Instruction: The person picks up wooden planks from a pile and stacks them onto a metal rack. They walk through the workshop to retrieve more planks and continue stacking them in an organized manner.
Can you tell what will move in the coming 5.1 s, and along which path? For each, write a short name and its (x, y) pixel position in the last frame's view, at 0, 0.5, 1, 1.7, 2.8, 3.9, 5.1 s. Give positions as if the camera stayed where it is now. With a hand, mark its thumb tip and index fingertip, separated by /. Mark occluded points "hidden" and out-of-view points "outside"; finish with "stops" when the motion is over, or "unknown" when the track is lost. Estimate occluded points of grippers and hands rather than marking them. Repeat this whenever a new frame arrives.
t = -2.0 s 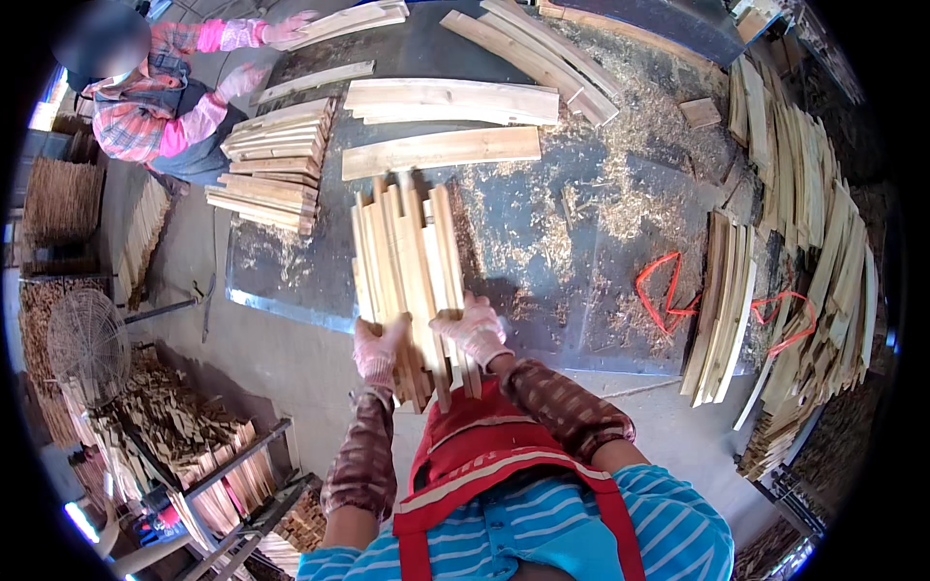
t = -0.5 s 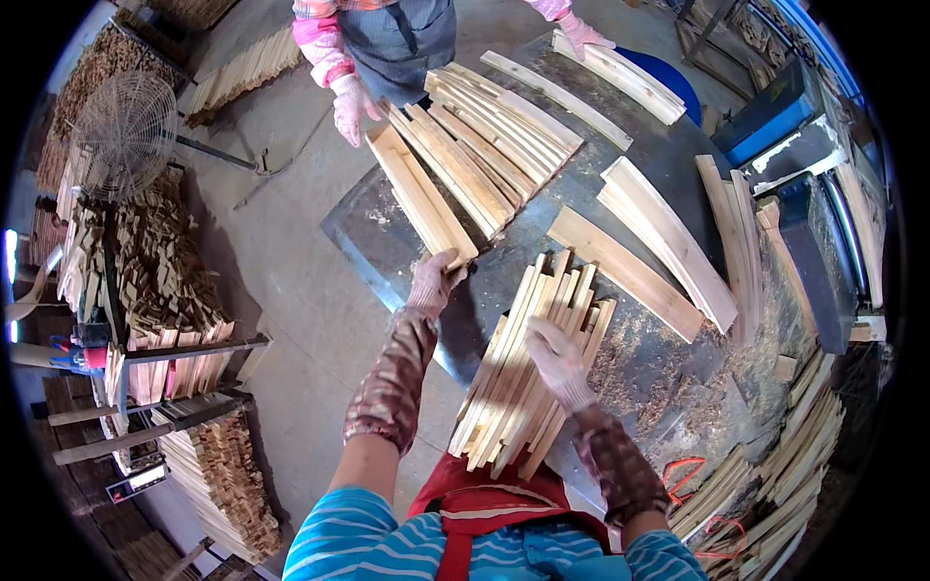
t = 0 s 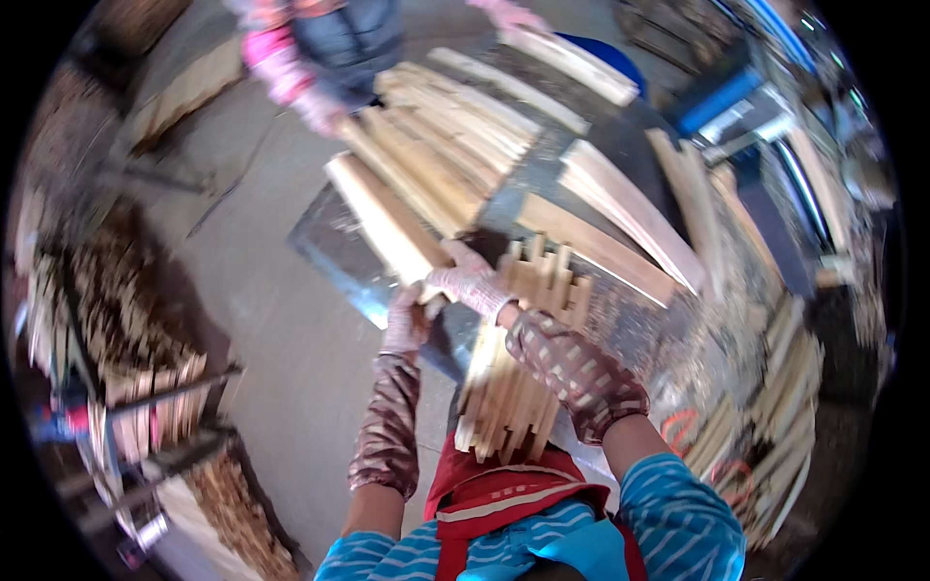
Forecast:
small stack of narrow tan planks: (387, 218) (601, 249) (631, 264) (626, 260) (673, 237) (708, 302) (642, 366)
stack of wide pale planks: (634, 215) (634, 215) (634, 215) (611, 183) (612, 218) stops
short pale wooden boards: hidden (381, 215) (394, 235) stops
knotty wooden plank: hidden hidden hidden hidden hidden (702, 282) (619, 351)
left hand: (416, 285)/(424, 275) (423, 268)/(393, 262) (609, 322)/(599, 310) (619, 293)/(608, 281) (686, 269)/(652, 237) (652, 317)/(640, 291) (599, 395)/(596, 385)
right hand: (436, 288)/(449, 253) (632, 315)/(643, 277) (619, 296)/(613, 279) (669, 263)/(676, 217) (675, 284)/(660, 272) (700, 349)/(692, 330) (624, 401)/(649, 389)

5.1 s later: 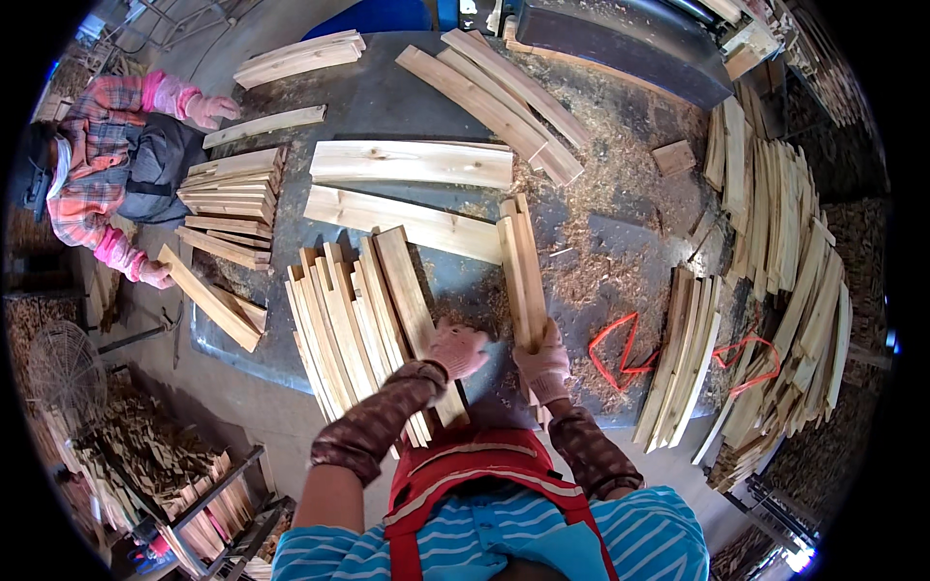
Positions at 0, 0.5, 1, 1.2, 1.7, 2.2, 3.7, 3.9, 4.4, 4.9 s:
small stack of narrow tan planks: (525, 298) (580, 320) (580, 295) (580, 295) (580, 295) (580, 295) (555, 325) (559, 330) (559, 330) (520, 342)
stack of wide pale planks: (413, 163) (413, 163) (403, 182) (422, 207) (480, 282) (499, 306) (512, 317) (517, 321) (517, 321) (477, 327)
single wide wooden plank: (405, 222) (405, 222) (406, 230) (406, 246) (435, 289) hidden hidden hidden hidden hidden
knotty wooden plank: (418, 320) (398, 335) stops
left hand: (480, 354)/(478, 343) (454, 341)/(444, 319) (411, 233)/(413, 236) (414, 243)/(411, 240) (442, 299)/(458, 297) (495, 335)/(487, 336) (523, 365)/(521, 338) (509, 372)/(495, 344) (517, 363)/(499, 339) (497, 377)/(447, 348)
right hand: (519, 347)/(551, 318) (566, 330)/(602, 303) (419, 184)/(439, 166) (431, 216)/(454, 205) (496, 304)/(484, 307) (526, 347)/(526, 338) (579, 310)/(574, 314) (599, 340)/(595, 355) (586, 383)/(585, 377) (500, 387)/(528, 350)

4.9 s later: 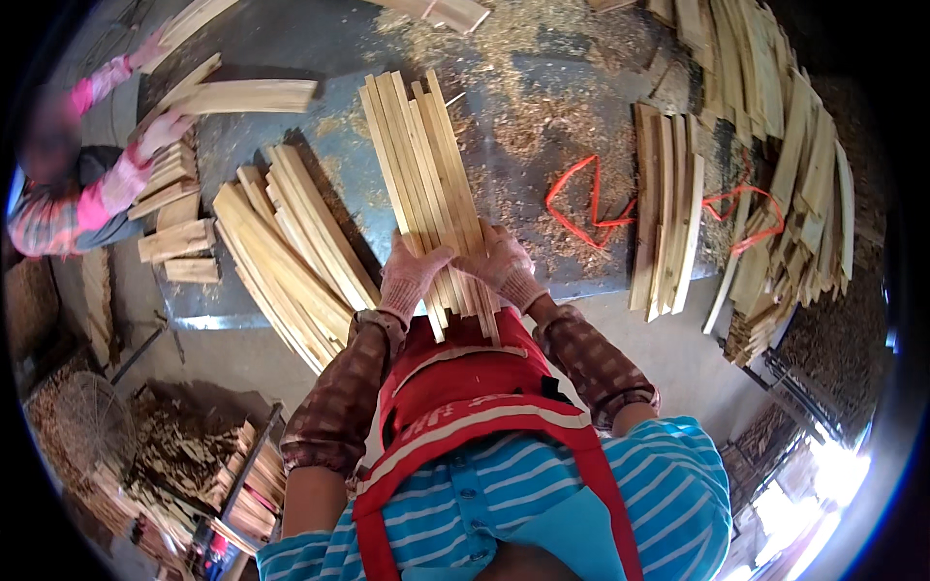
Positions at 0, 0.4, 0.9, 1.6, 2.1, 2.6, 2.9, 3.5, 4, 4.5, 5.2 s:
small stack of narrow tan planks: (455, 203) (450, 228) (466, 260) (467, 239) (516, 229) (487, 228) (452, 226) (459, 219) (523, 237) (524, 237) (497, 215)
stack of wide pale planks: (410, 200) (399, 214) (425, 253) (423, 233) (474, 221) (441, 226) (412, 232) (413, 240) (423, 235) stops
left hand: (451, 253)/(394, 235) (445, 244)/(401, 229) (467, 282)/(424, 268) (464, 268)/(441, 254) (485, 261)/(457, 239) (461, 280)/(433, 252) (445, 277)/(423, 256) (458, 244)/(390, 220) stops
right hand: (455, 264)/(482, 218) (441, 265)/(472, 219) (463, 296)/(486, 250) (467, 279)/(492, 252) (507, 258)/(521, 239) (474, 254)/(491, 231) (455, 247)/(477, 212) (475, 246)/(481, 216) (545, 240)/(508, 235) (545, 237)/(506, 231) (501, 239)/(519, 218)

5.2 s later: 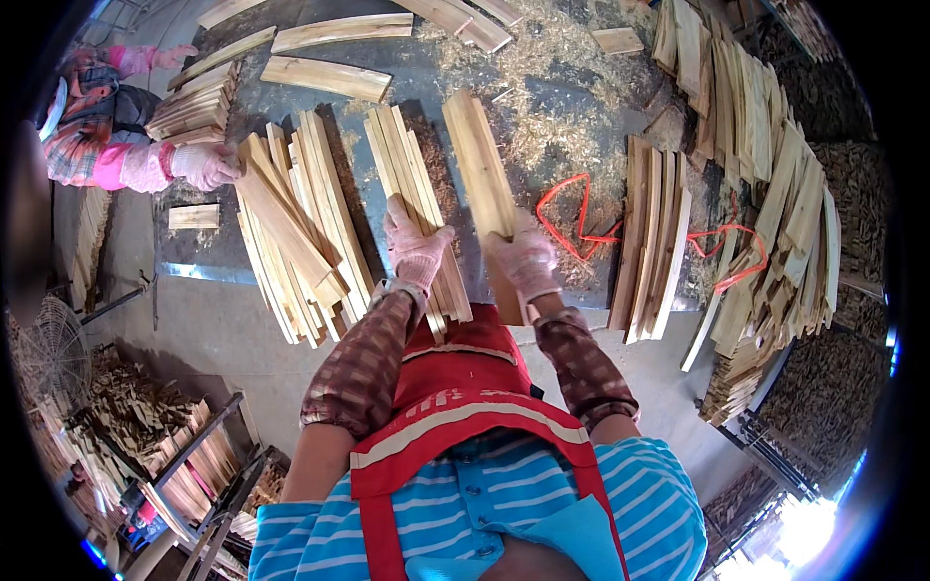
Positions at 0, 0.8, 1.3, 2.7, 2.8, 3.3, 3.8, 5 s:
small stack of narrow tan planks: (488, 203) (452, 209) (459, 205) (490, 208) (490, 207) (458, 216) stops
left hand: (447, 232)/(391, 200) (448, 232)/(385, 205) (443, 233)/(382, 207) (430, 239)/(398, 218) (428, 242)/(379, 220) (426, 245)/(398, 232) (424, 240)/(408, 222) (454, 240)/(396, 219)
right hand: (489, 236)/(508, 223) (447, 258)/(473, 231) (465, 244)/(481, 230) (475, 250)/(512, 224) (476, 248)/(511, 225) (456, 258)/(483, 239) (453, 258)/(480, 230) (462, 247)/(481, 230)

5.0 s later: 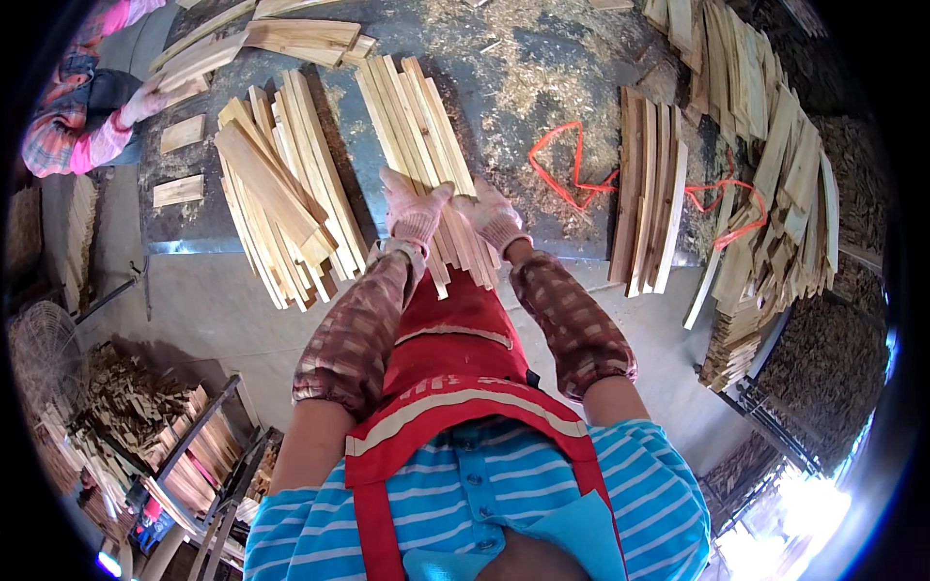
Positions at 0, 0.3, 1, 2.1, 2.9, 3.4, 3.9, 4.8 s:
small stack of narrow tan planks: (449, 168) (450, 165) (450, 141) (280, 344) (362, 568) outside outside outside
stack of wide pale planks: (408, 171) (406, 169) (407, 156) (306, 507) outside outside outside outside
left hand: (447, 190)/(387, 172) (448, 187)/(399, 175) (437, 189)/(391, 179) (330, 515)/(310, 503) outside/(406, 576) outside outside outside
right hand: (456, 198)/(475, 181) (456, 199)/(479, 181) (465, 196)/(484, 159) (292, 347)/(286, 331) (356, 568)/(362, 562) outside outside outside

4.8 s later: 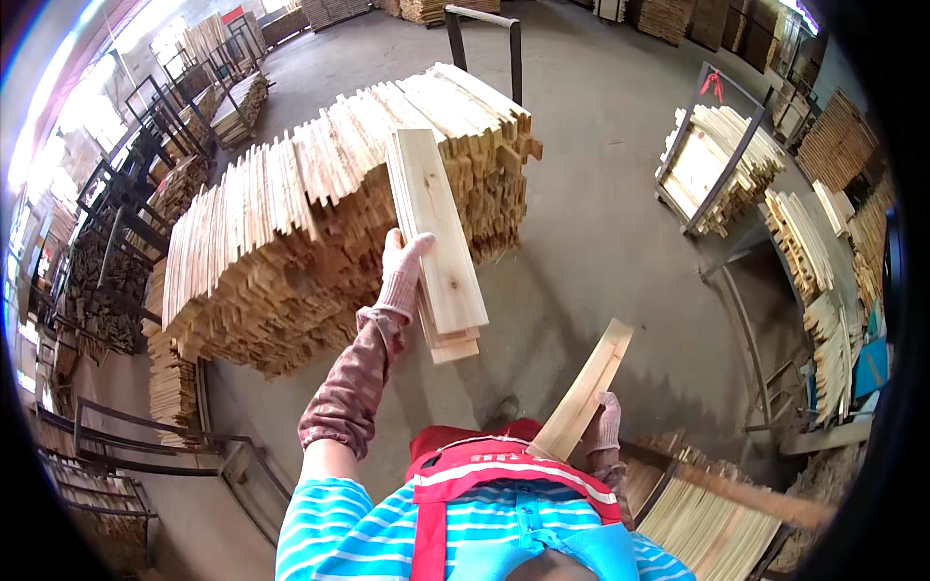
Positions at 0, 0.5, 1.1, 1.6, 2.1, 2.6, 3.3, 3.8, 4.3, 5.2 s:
small stack of narrow tan planks: (584, 392) (568, 221) (453, 103) (408, 108) (415, 112) (407, 101) (407, 101) (407, 101) (407, 101) (401, 122)
stack of wide pale planks: (436, 240) (433, 138) (367, 120) (355, 133) (345, 137) (357, 124) (353, 139) (347, 137) (341, 140) (339, 143)
left hand: (427, 239)/(419, 239) (422, 127)/(419, 131) (368, 109)/(346, 115) (364, 138)/(330, 133) (355, 137)/(323, 135) (370, 136)/(348, 133) (317, 162)/(319, 159) (318, 156)/(317, 156) (351, 142)/(318, 130) (345, 146)/(320, 132)
right hand: (603, 394)/(589, 387) (587, 248)/(577, 229) (464, 100)/(462, 103) (410, 112)/(415, 105) (419, 101)/(418, 108) (383, 119)/(380, 107) (364, 138)/(379, 139) (360, 134)/(372, 138) (379, 113)/(380, 101) (408, 128)/(410, 107)

